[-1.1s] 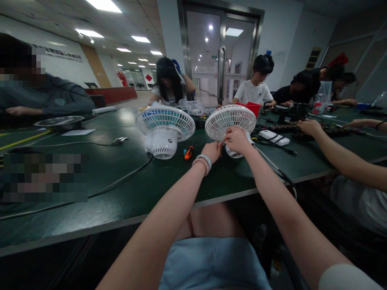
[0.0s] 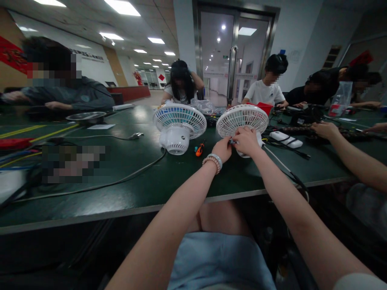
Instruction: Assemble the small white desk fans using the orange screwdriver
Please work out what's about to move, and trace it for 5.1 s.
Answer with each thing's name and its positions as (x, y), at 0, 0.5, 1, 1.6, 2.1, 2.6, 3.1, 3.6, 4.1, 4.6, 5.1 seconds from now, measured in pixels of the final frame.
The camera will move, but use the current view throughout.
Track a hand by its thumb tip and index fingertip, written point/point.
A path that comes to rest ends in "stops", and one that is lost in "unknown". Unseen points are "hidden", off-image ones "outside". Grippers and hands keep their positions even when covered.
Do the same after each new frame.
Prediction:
right hand: (234, 143)/(234, 143) (234, 144)/(234, 144) (233, 143)/(233, 142) (234, 143)/(233, 142) (242, 134)/(237, 137) (242, 134)/(237, 138) (239, 137)/(236, 139) (235, 143)/(235, 141) stops

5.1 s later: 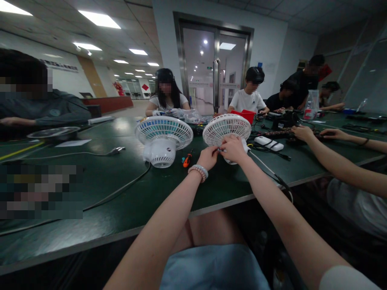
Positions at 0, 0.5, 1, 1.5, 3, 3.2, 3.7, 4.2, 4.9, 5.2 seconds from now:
left hand: (217, 152)/(221, 150) (217, 151)/(220, 148) (218, 151)/(220, 152) (219, 153)/(221, 151) (219, 152)/(221, 150) (218, 151)/(220, 151) (214, 164)/(216, 160) (212, 162)/(216, 161) (213, 154)/(216, 152) (214, 152)/(217, 149)

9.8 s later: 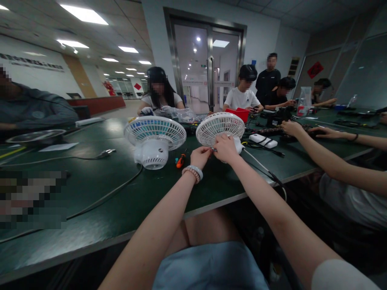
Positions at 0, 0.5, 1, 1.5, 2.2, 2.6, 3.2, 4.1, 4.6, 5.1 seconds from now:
orange and black screwdriver: (180, 161) (180, 161) (181, 154) (183, 146) (187, 152) stops
left hand: (212, 151)/(212, 152) (207, 155)/(207, 149) (183, 163)/(180, 158) (177, 146)/(178, 145) (176, 147)/(178, 152) (173, 147)/(176, 153) (177, 146)/(177, 154) stops

